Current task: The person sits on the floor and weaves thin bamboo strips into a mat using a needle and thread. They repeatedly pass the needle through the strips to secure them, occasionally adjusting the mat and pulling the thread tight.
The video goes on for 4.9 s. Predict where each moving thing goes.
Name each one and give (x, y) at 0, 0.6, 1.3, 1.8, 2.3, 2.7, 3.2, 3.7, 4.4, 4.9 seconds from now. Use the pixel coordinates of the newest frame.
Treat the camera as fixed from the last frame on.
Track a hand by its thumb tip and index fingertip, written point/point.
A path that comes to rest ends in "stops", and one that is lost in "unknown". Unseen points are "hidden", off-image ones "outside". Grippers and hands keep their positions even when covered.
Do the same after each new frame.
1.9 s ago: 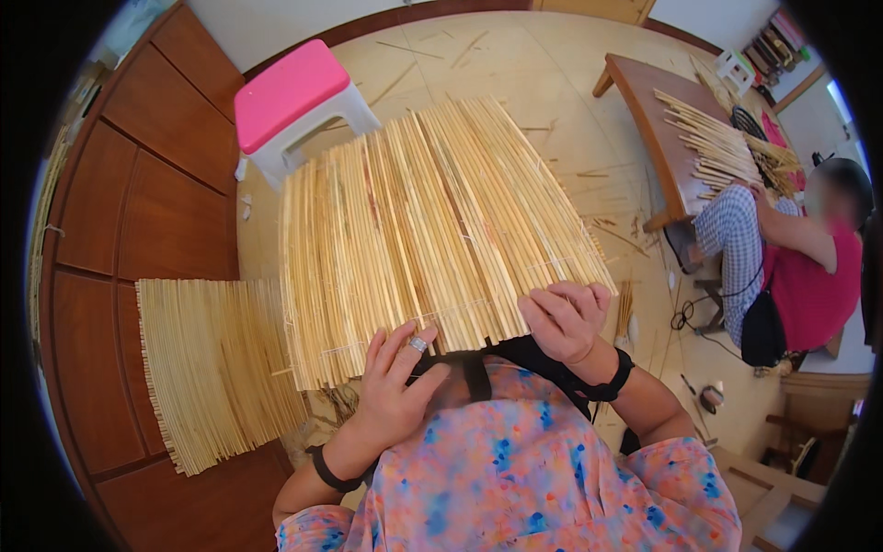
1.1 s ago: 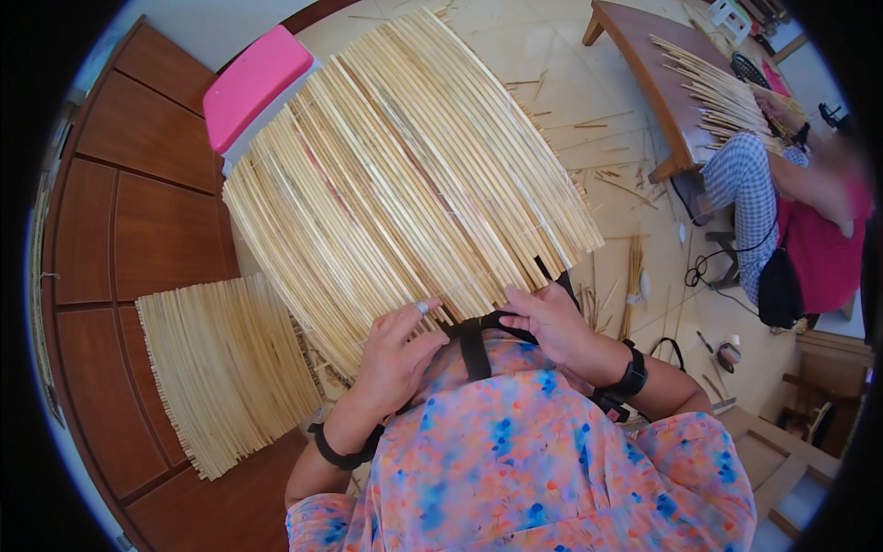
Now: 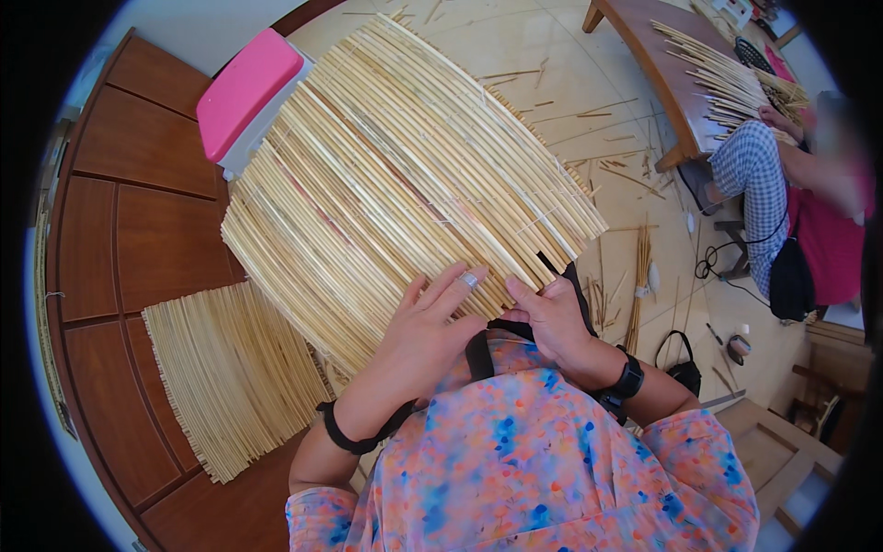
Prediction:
bamboo strip mat with white stitches: (406, 200) (411, 198) (522, 45) (466, 109) (454, 145) (349, 164) (332, 168) (332, 163) (331, 169) (380, 144)
left hand: (464, 340)/(474, 325) (462, 350)/(477, 330) (289, 342)/(300, 333) (439, 303)/(446, 292) (464, 274)/(458, 238) (347, 293)/(336, 274) (307, 301)/(282, 283) (309, 307)/(287, 285) (315, 304)/(290, 279) (397, 260)/(393, 249)
right hand: (509, 278)/(499, 269) (515, 277)/(504, 268) (646, 230)/(634, 217) (542, 224)/(549, 251) (500, 269)/(513, 276) (405, 356)/(396, 304) (416, 359)/(385, 330) (422, 368)/(388, 337) (434, 388)/(407, 353) (429, 320)/(442, 234)

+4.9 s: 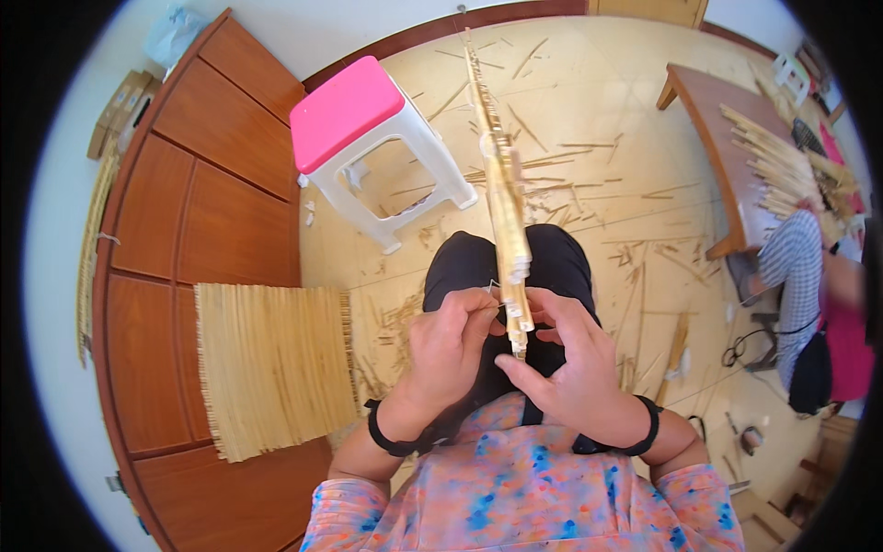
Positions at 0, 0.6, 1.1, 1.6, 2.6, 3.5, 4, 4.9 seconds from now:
bamboo strip mat with white stitches: (504, 214) (510, 224) (480, 212) (476, 200) (492, 219) stops
metal sewing needle: (499, 304) (498, 298) hidden hidden (486, 299) (503, 398) hidden hidden
left hand: (486, 308)/(485, 299) (486, 297)/(487, 294) (450, 290)/(453, 280) (454, 289)/(452, 263) (465, 307)/(471, 307) (499, 387)/(504, 391) (506, 316)/(506, 287) (447, 320)/(455, 317)
right hand: (501, 363)/(529, 295) (524, 355)/(531, 298) (510, 312)/(516, 291) (510, 303)/(516, 291) (539, 311)/(545, 295) (516, 419)/(497, 414) (553, 398)/(564, 385) (578, 374)/(575, 382)

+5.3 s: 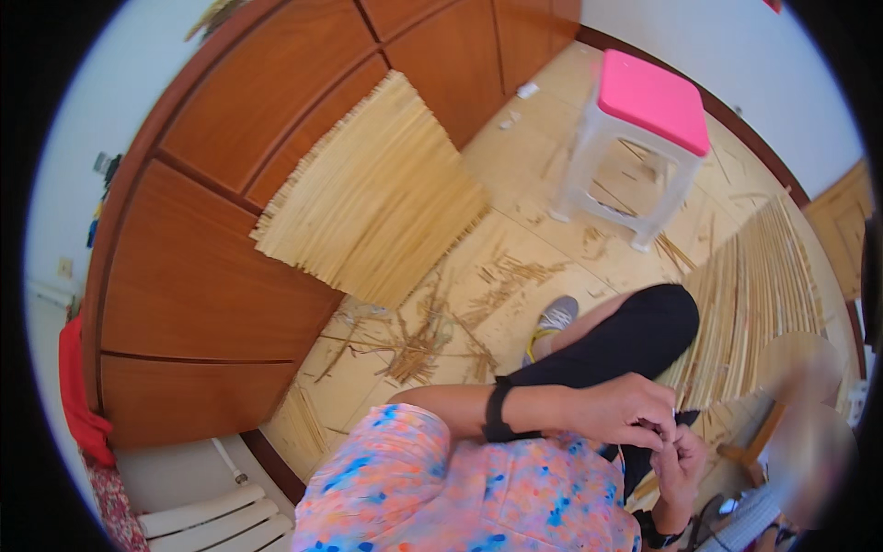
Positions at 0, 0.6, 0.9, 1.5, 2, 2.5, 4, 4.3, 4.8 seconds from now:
spool of white thread: (648, 499) (648, 499) (648, 499) (648, 499) (648, 499) (648, 499) (697, 466) (726, 477) (731, 451)
left hand: (654, 448)/(668, 435) (612, 350)/(604, 358) (472, 296)/(470, 301) (441, 272)/(440, 273) (575, 236)/(574, 230) unknown
right hand: (665, 438)/(658, 449) (649, 447)/(641, 453) (697, 449)/(689, 454) (738, 425)/(727, 423) (671, 465)/(666, 465) (584, 490)/(581, 492) (691, 471)/(688, 458) (717, 493)/(720, 449) (724, 466)/(726, 418)

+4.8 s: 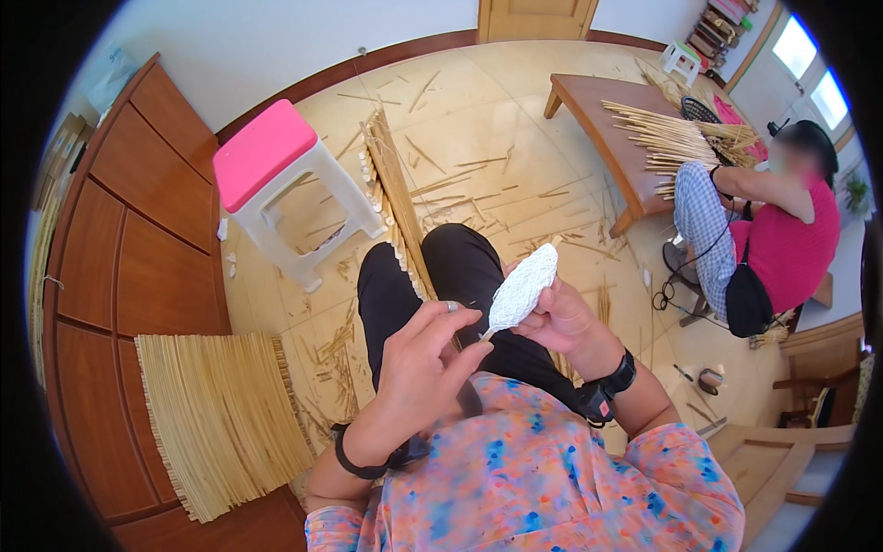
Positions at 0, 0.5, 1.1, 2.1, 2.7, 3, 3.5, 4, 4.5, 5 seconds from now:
spool of white thread: (521, 290) (537, 275) (571, 264) (579, 399) stops
length of white thread: hidden (478, 338) (480, 299) (593, 336) (621, 277) (625, 256) (552, 182) (506, 228) (485, 294) (436, 300)
left hand: (425, 317)/(418, 302) (466, 349)/(458, 347) (419, 330)/(415, 331) (572, 340)/(568, 334) (167, 235)/(182, 217) (107, 281)/(114, 276) (127, 315)/(132, 314) (145, 313)/(152, 313) (124, 327)/(131, 327) (127, 371)/(134, 356)
right hand: (550, 294)/(504, 268) (563, 280)/(515, 256) (590, 255)/(549, 250) (630, 331)/(622, 328) (723, 291)/(708, 276) (797, 263)/(782, 236) (819, 189)/(811, 187) (811, 154)/(802, 151) (699, 262)/(702, 260) (634, 242)/(636, 231)

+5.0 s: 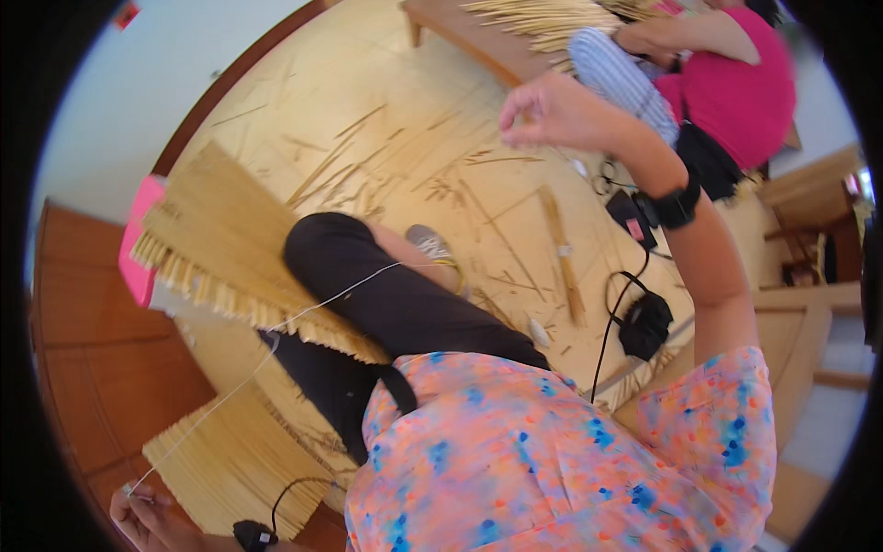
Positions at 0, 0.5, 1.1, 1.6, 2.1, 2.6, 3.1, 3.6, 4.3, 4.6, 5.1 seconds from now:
length of white thread: (324, 302) (277, 340) (312, 318) (345, 353) (186, 367) (269, 296) (340, 306) (343, 292) (307, 347) (301, 338) (281, 353)
left hand: (123, 492)/(122, 479) (129, 504)/(132, 500) (139, 439)/(135, 434) (299, 383)/(296, 375) (114, 413)/(110, 407) (150, 434)/(140, 425) (406, 464)/(406, 465) (474, 427)/(472, 423) (271, 488)/(271, 485) unknown
right hand: (513, 146)/(514, 131) (420, 274)/(409, 256) (426, 251)/(430, 250) (396, 337)/(396, 333) (428, 265)/(429, 264) (439, 232)/(453, 211) (416, 209)/(437, 201) (390, 184)/(405, 178) (339, 248)/(331, 236) (341, 262)/(335, 258) (309, 297)/(328, 291)

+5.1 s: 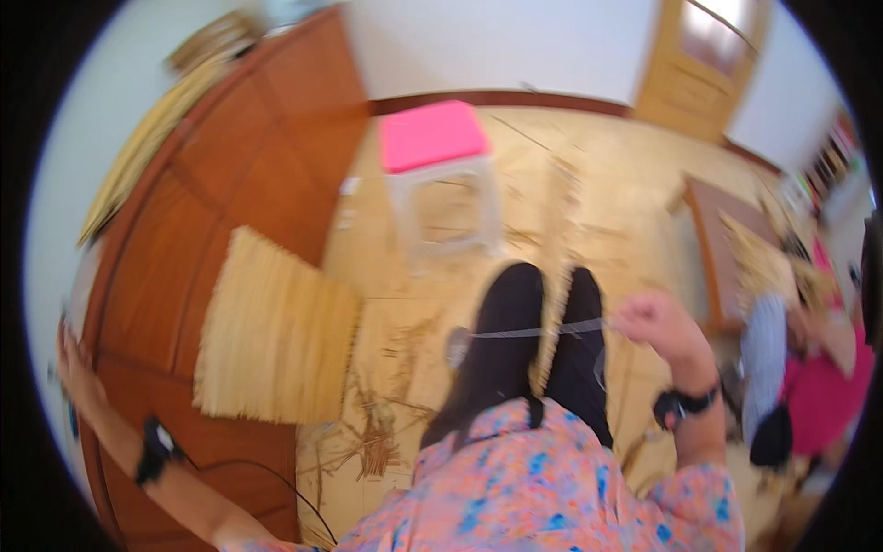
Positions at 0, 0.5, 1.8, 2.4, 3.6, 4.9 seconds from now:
length of white thread: (531, 331) (592, 305) (613, 363) hidden (604, 366) hidden
small thread snips: (226, 396) (540, 326) (564, 327) (555, 313) (574, 331) (574, 325)
left hand: (55, 349)/(53, 333) (533, 352)/(544, 320) (570, 338)/(584, 311) (562, 326)/(570, 296) (578, 342)/(596, 310) (573, 332)/(581, 313)
right hand: (606, 323)/(609, 330) (627, 298)/(617, 299) (601, 302)/(589, 280) (582, 323)/(575, 319) (590, 326)/(584, 328) (586, 334)/(583, 341)

